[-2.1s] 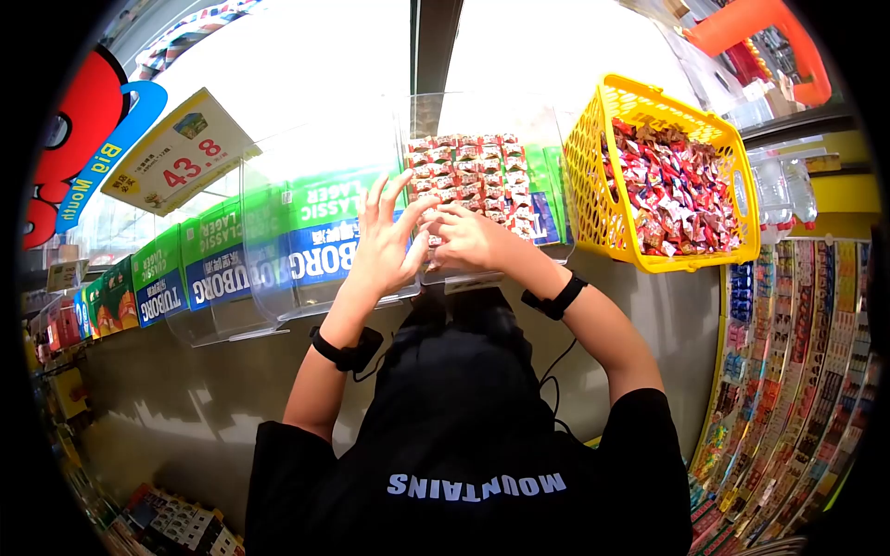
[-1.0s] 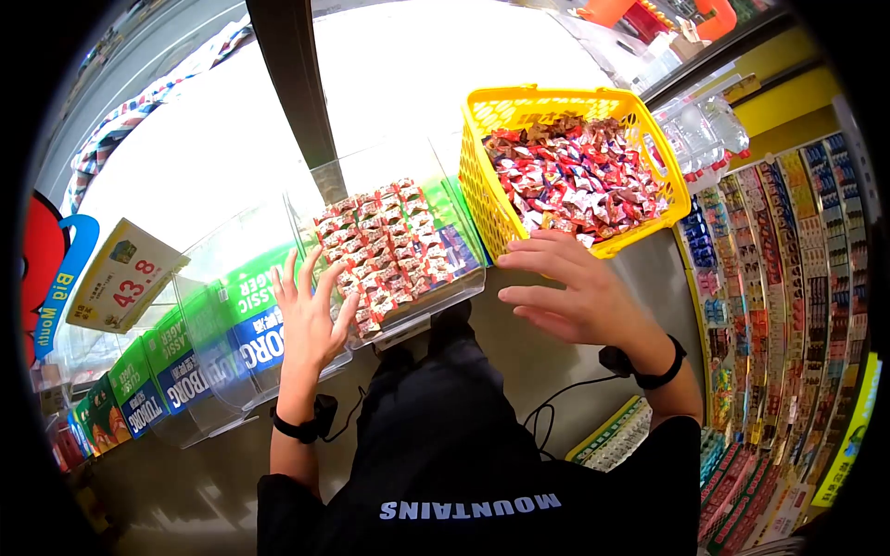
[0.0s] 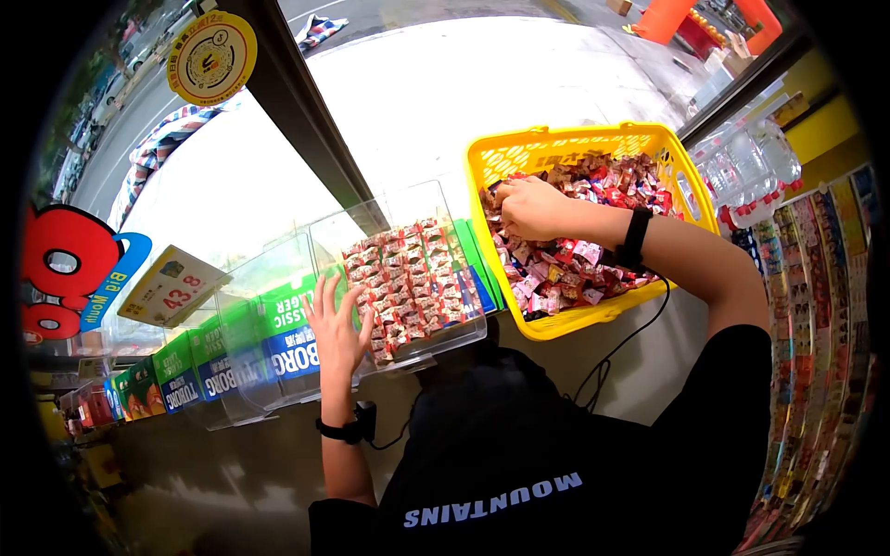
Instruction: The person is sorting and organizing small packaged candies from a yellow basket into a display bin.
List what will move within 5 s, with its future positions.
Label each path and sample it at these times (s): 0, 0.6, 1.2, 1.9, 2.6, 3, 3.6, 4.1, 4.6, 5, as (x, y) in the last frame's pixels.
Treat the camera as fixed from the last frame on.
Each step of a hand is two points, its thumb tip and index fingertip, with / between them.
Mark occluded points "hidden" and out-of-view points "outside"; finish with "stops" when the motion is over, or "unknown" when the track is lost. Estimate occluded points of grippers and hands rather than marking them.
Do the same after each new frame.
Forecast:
brown and white wrapped candy: (494, 188) (456, 351) (406, 319) (403, 335) (399, 338) hidden hidden hidden hidden hidden
brown and white wrapped candy: hidden hidden hidden hidden hidden hidden hidden hidden (546, 265) (460, 320)
left hand: (368, 311)/(359, 291) (392, 328)/(387, 307) (366, 323)/(368, 305) (367, 323)/(367, 302) (373, 330)/(367, 298) (478, 233)/(500, 202) (485, 234)/(488, 228) (494, 231)/(493, 227) (523, 267)/(529, 263) (440, 328)/(442, 322)
right hand: (510, 228)/(517, 222) (475, 352)/(480, 343) (409, 347)/(413, 342) (409, 341)/(404, 328) (448, 387)/(441, 369) (616, 255)/(620, 241) (618, 243)/(623, 228) (616, 248)/(620, 229) (574, 290)/(579, 263) (482, 324)/(483, 317)

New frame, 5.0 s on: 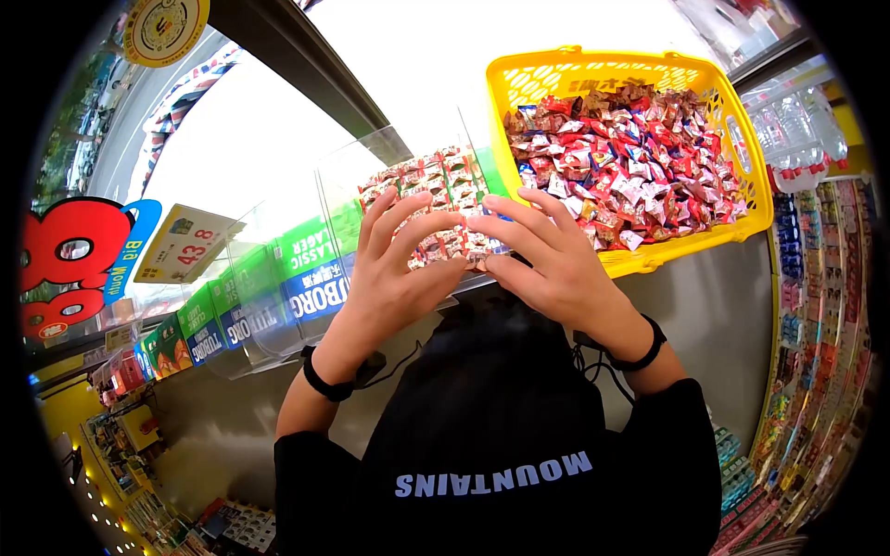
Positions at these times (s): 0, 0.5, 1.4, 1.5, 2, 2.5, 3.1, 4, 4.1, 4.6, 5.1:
brown and white wrapped candy: (474, 261) (446, 286) hidden hidden hidden hidden hidden hidden hidden hidden hidden
brown and white wrapped candy: hidden hidden hidden hidden (540, 191) (482, 276) (427, 304) (454, 266) (453, 270) (463, 253) (451, 252)
left hand: (453, 269)/(453, 263) (447, 295)/(447, 274) (440, 276)/(439, 264) (442, 276)/(442, 266) (431, 284)/(428, 273) (478, 294)/(468, 263) (424, 306)/(418, 300) (444, 277)/(446, 265) (445, 278)/(446, 265) (457, 279)/(458, 268) (442, 276)/(436, 270)
right hand: (499, 267)/(501, 259) (466, 291)/(453, 280) (609, 210)/(611, 195) (585, 216)/(584, 195) (551, 200)/(555, 189) (490, 298)/(488, 272) (437, 305)/(433, 287) (467, 274)/(462, 260) (464, 273)/(460, 261) (469, 269)/(474, 265) (463, 256)/(466, 251)

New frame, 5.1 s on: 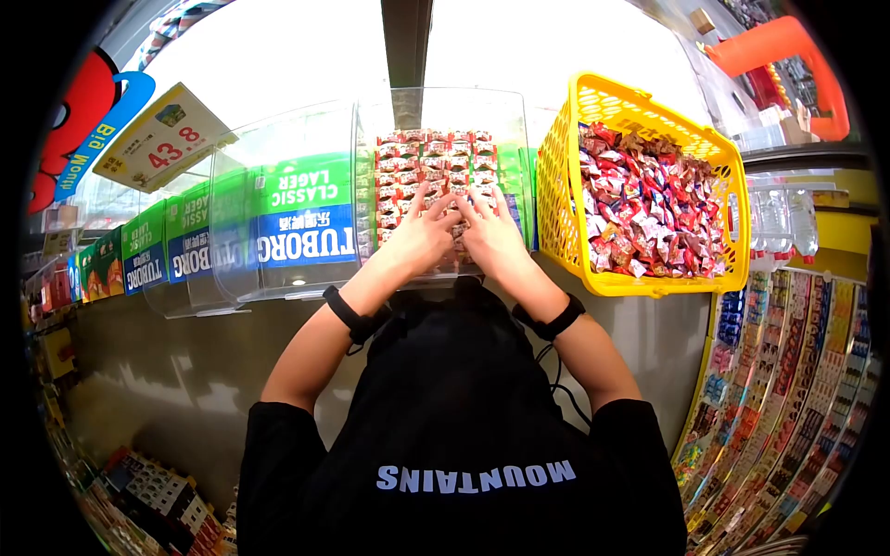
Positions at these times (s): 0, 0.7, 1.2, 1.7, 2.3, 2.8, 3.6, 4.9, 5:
brown and white wrapped candy: hidden hidden hidden (599, 166) (505, 256) (469, 246) (478, 246) hidden hidden
left hand: (441, 255)/(436, 248) (468, 230)/(484, 214) (500, 237)/(517, 220) (457, 247)/(469, 230) (495, 266)/(506, 238) (459, 249)/(466, 238) stops
right hand: (469, 241)/(472, 237) (525, 312)/(521, 293) (636, 195)/(635, 186) (607, 167)/(604, 160) (521, 267)/(522, 241) (482, 255)/(488, 234) (492, 248)/(497, 235) (635, 268)/(642, 253) (635, 235)/(634, 219)

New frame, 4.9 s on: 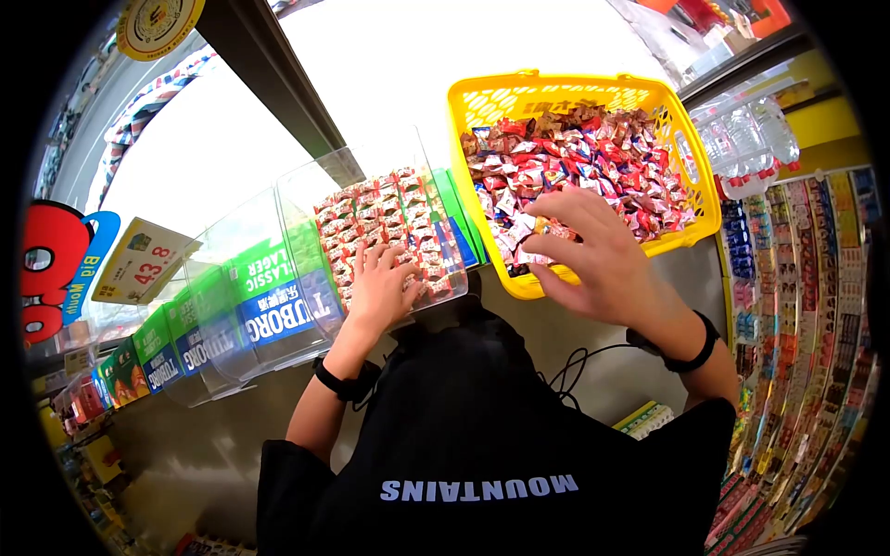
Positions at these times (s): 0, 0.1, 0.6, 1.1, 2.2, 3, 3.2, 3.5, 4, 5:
brown wrapped candy: hidden hidden hidden hidden (510, 251) (353, 298) (335, 289) (335, 227) (319, 202) (320, 201)
left hand: (418, 283)/(413, 273) (413, 285)/(409, 275) (400, 282)/(395, 276) (402, 283)/(399, 278) (412, 294)/(409, 280) (335, 308)/(336, 307) (314, 301)/(316, 295) (316, 298)/(302, 267) unknown
right hand: (542, 265)/(539, 250) (540, 228)/(534, 213) (510, 199)/(505, 186) (516, 201)/(507, 193) (522, 255)/(535, 239) (351, 312)/(343, 291) (335, 299)/(323, 280) (333, 234)/(329, 227) (315, 206)/(310, 196) (561, 258)/(572, 231)

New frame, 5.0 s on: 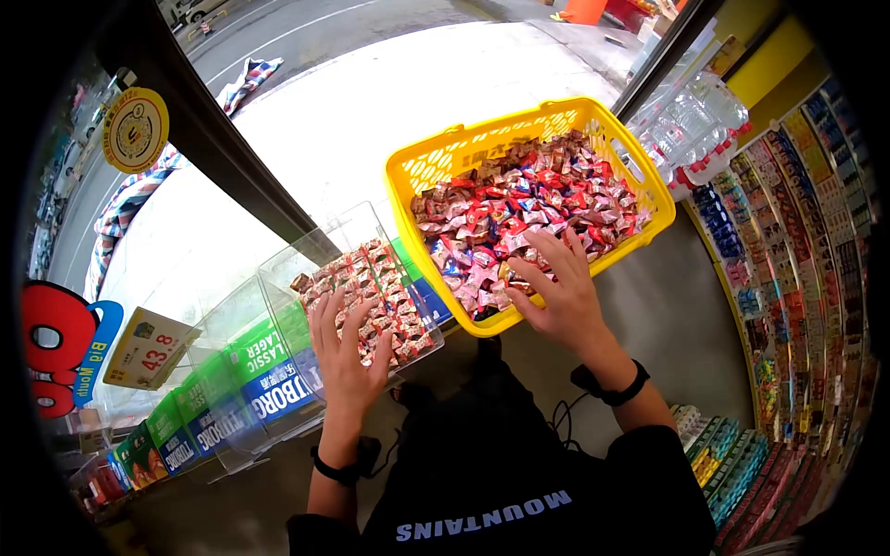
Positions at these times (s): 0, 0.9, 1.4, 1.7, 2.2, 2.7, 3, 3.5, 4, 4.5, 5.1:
brown wrapped candy: hidden hidden hidden hidden (498, 179) (518, 221) (534, 260) (489, 327) (345, 351) (317, 274) (319, 272)
left hand: (381, 335)/(367, 305) (508, 279)/(499, 247) (508, 279)/(500, 248) unknown
right hand: (513, 291)/(515, 264) (583, 216)/(564, 189) (526, 186)/(501, 188) (518, 189)/(491, 188) (515, 177)/(482, 172) (595, 262)/(564, 241) (593, 260)/(585, 237) (530, 317)/(529, 303) (344, 363)/(331, 352) (311, 278)/(308, 273) (314, 275)/(302, 266)

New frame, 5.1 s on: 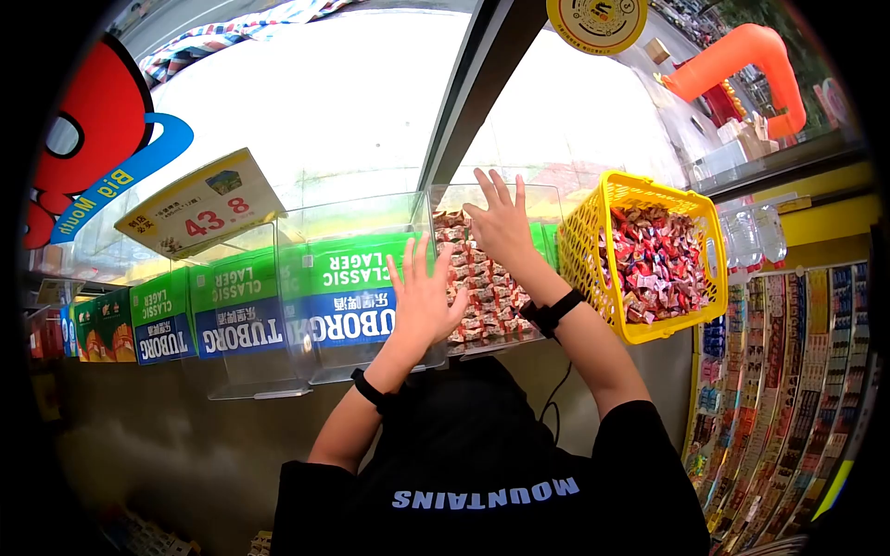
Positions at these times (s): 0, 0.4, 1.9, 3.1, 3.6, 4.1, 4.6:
brown wrapped candy: hidden hidden hidden (676, 316) (656, 320) (518, 230) (483, 212)
left hand: (463, 289)/(449, 245) (459, 290)/(443, 246) (649, 309)/(657, 278) (669, 324)/(682, 307) (654, 326)/(660, 318) (517, 234)/(509, 227) (487, 209)/(474, 214)
right hand: (475, 223)/(468, 209) (570, 290)/(573, 269) (708, 290)/(710, 279) (683, 316)/(684, 310) (657, 318)/(661, 314) (649, 304)/(656, 296) (652, 299)/(658, 290)

